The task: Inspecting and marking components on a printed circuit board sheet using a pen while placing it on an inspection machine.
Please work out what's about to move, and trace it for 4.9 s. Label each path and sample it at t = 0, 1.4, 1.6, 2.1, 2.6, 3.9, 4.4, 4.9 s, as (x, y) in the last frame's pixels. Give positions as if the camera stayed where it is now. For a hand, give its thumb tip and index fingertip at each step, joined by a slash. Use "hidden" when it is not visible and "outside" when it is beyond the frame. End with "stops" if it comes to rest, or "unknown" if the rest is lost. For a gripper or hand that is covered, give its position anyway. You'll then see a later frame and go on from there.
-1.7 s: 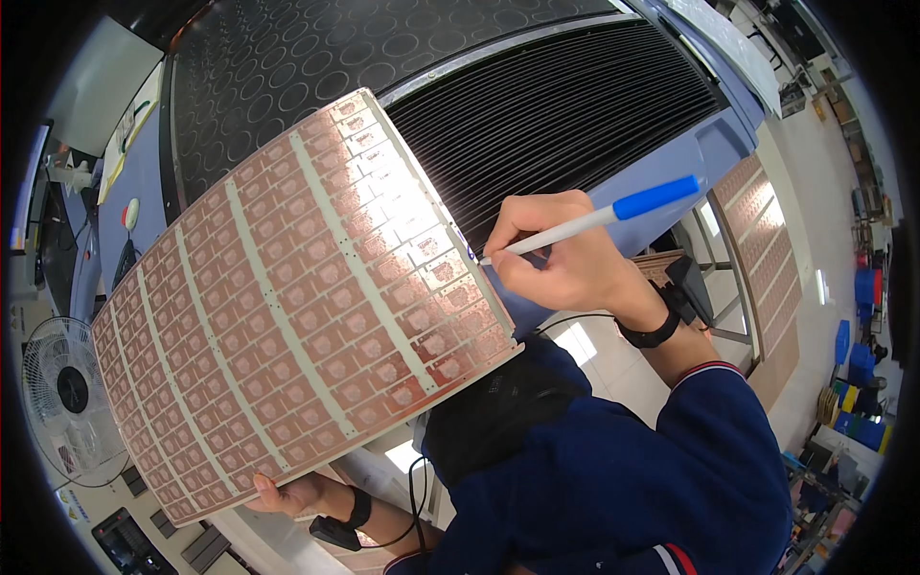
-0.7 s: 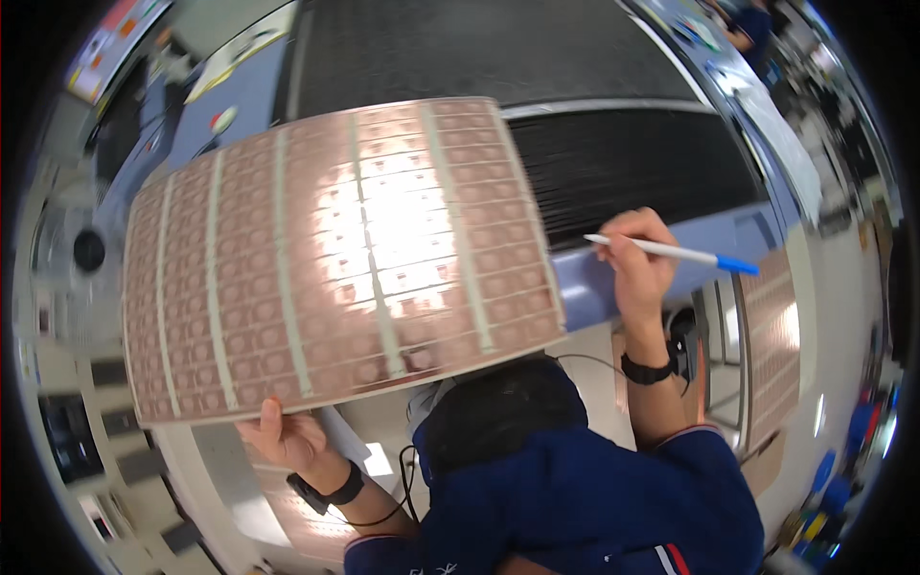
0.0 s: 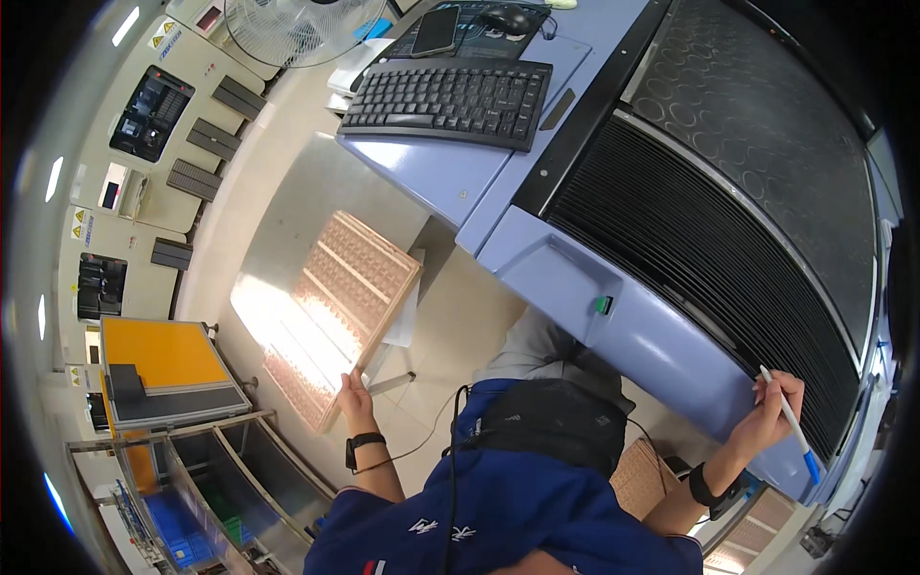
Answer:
white pen with blue cap: (792, 421) (755, 532) (712, 559) outside hidden (760, 527) (789, 508) (830, 202)
copper circuit board sheet: (339, 316) (361, 306) stops
copper circuit board sheet: (755, 532) (755, 532) (755, 532) outside hidden hidden (856, 336) (831, 138)
left hand: (334, 375)/(339, 369) (370, 331)/(366, 317) (417, 290)/(419, 256) (472, 243)/(479, 204) (475, 231)/(487, 199) (481, 237)/(493, 217) (485, 241)/(500, 219) (485, 237)/(504, 215)
right hand: (773, 380)/(770, 378) (782, 503)/(789, 494) (717, 555)/(725, 568) outside unknown

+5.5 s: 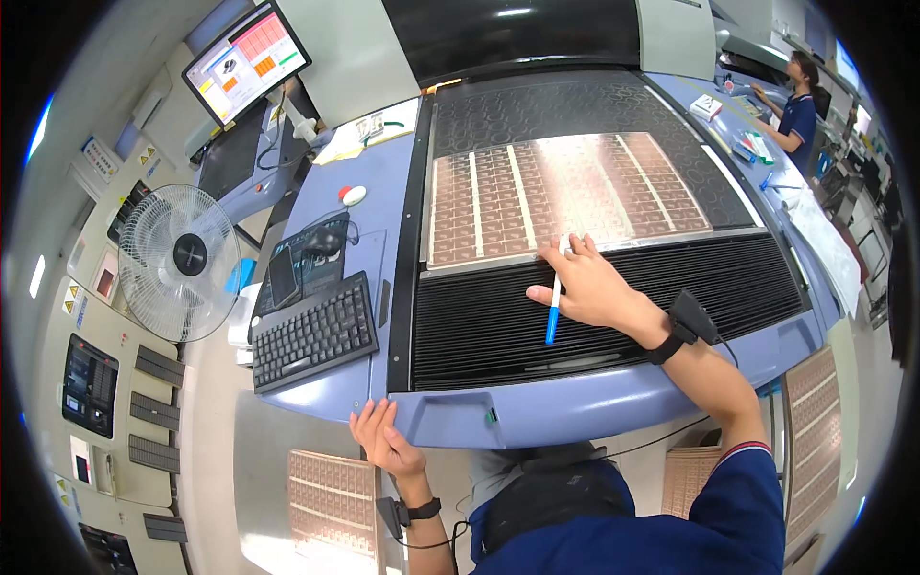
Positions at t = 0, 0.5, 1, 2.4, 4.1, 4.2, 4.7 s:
white pen with blue cap: (556, 289) (562, 291) (577, 283) (576, 285) (578, 302) stops
copper circuit board sheet: (561, 197) (572, 193) (578, 193) (504, 149) hidden hidden hidden
left hand: (387, 425)/(390, 402) (424, 317)/(408, 293) (448, 278)/(435, 263) (292, 566)/(501, 558) (355, 563)/(409, 553) (364, 571)/(411, 560) outside
right hand: (533, 292)/(550, 247) (543, 288)/(555, 254) (563, 272)/(579, 243) (555, 272)/(560, 236) (555, 283)/(553, 257) (553, 285)/(552, 259) (555, 294)/(553, 268)

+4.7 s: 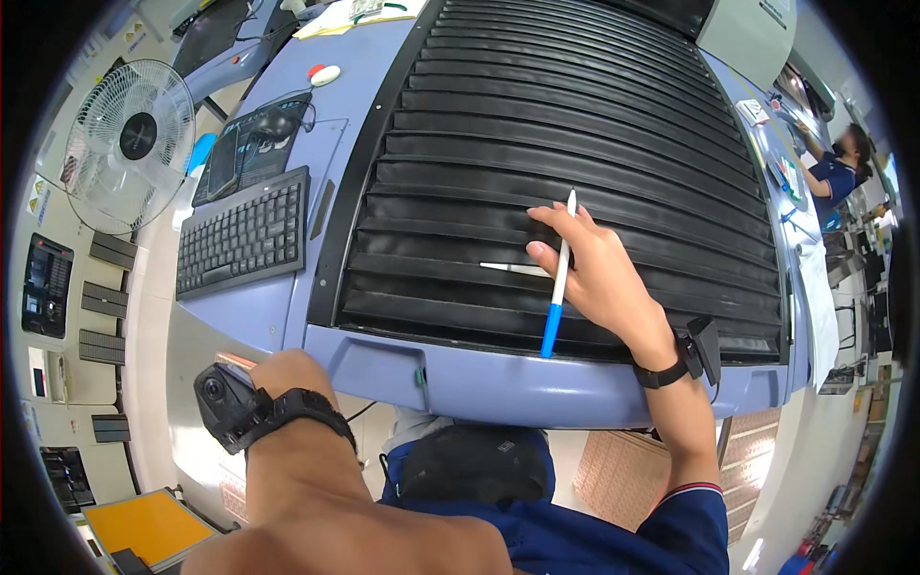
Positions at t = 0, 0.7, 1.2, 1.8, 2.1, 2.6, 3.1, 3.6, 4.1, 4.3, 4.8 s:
white pen with blue cap: (561, 275) (560, 276) (558, 281) (550, 282) (542, 283) (560, 270) (564, 270) (560, 269) (557, 268) (546, 265) (541, 265)
right hand: (535, 248)/(541, 215) (535, 254)/(539, 223) (537, 259)/(539, 228) (533, 260)/(535, 229) (527, 262)/(533, 237) (540, 244)/(543, 215) (548, 243)/(550, 218) (541, 242)/(544, 214) (540, 240)/(544, 215) (533, 241)/(538, 216) (531, 239)/(539, 223)

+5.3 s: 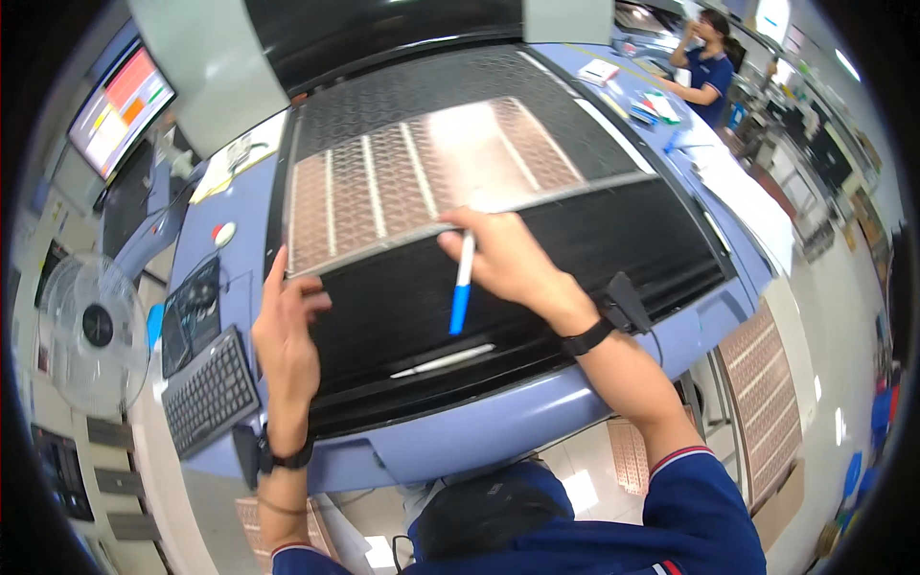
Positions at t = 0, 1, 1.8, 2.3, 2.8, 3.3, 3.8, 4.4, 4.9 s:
white pen with blue cap: (463, 282) hidden (481, 262) (480, 290) (469, 290) (458, 293) (456, 284) (435, 307) (444, 309)
copper circuit board sheet: (428, 175) (480, 19) (384, 215) (390, 218) (410, 199) (419, 196) (419, 196) hidden hidden
left hand: (283, 297)/(270, 259) (312, 281)/(280, 250) (333, 292)/(306, 272) (330, 312)/(308, 296) (269, 352)/(243, 333) (221, 417)/(205, 406) outside/(419, 521) outside outside
right hand: (444, 241)/(441, 219) (553, 39)/(538, 39) (449, 250)/(453, 234) (447, 287)/(459, 252) (444, 283)/(460, 259) (438, 286)/(452, 263) (431, 273)/(433, 242) (410, 296)/(415, 269) (412, 296)/(417, 269)

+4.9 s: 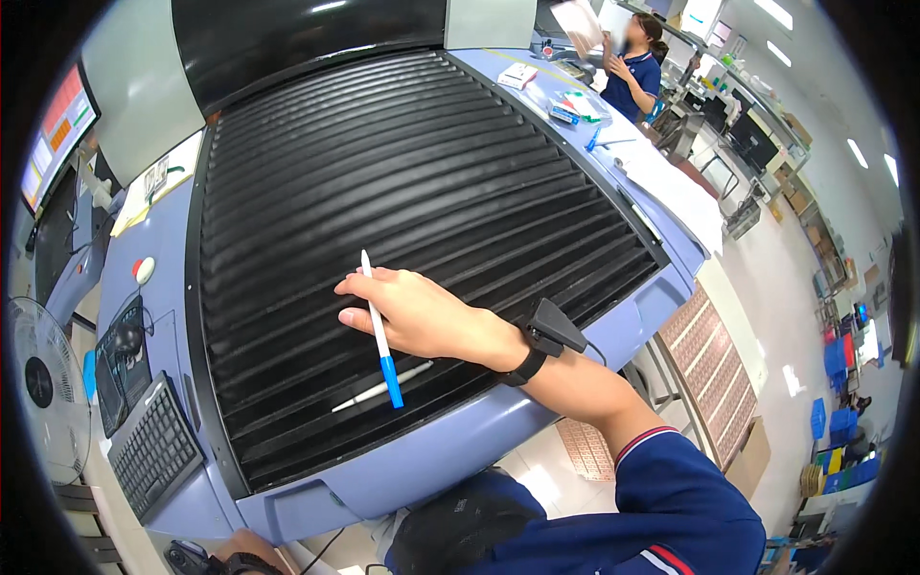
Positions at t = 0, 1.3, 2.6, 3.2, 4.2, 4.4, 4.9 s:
white pen with blue cap: (379, 329) (383, 339) (395, 340) (401, 336) (398, 340) (397, 347) (398, 337)
right hand: (345, 319)/(347, 290) (345, 331)/(345, 300) (354, 336)/(353, 311) (355, 335)/(348, 306) (356, 339)/(349, 311) (357, 345)/(348, 315) (360, 334)/(351, 306)

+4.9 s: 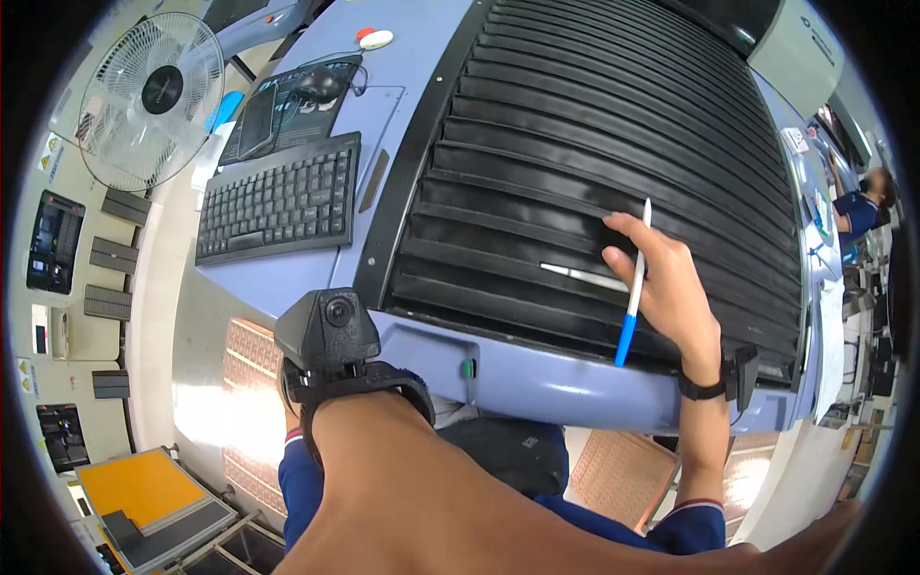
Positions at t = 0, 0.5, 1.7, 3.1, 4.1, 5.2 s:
white pen with blue cap: (637, 283) (641, 285) (649, 261) (763, 383) (680, 397) (676, 405)
copper circuit board sheet: hidden hidden (606, 124) (375, 253) (428, 255) (425, 253)
left hand: outside (452, 570)/(744, 440) outside/(795, 470) (410, 367)/(373, 293) (292, 364)/(274, 312) (277, 363)/(263, 311)
right hand: (609, 254)/(615, 225) (606, 280)/(612, 244) (627, 240)/(633, 212) (780, 396)/(763, 327) (641, 367)/(642, 363) (630, 384)/(635, 387)

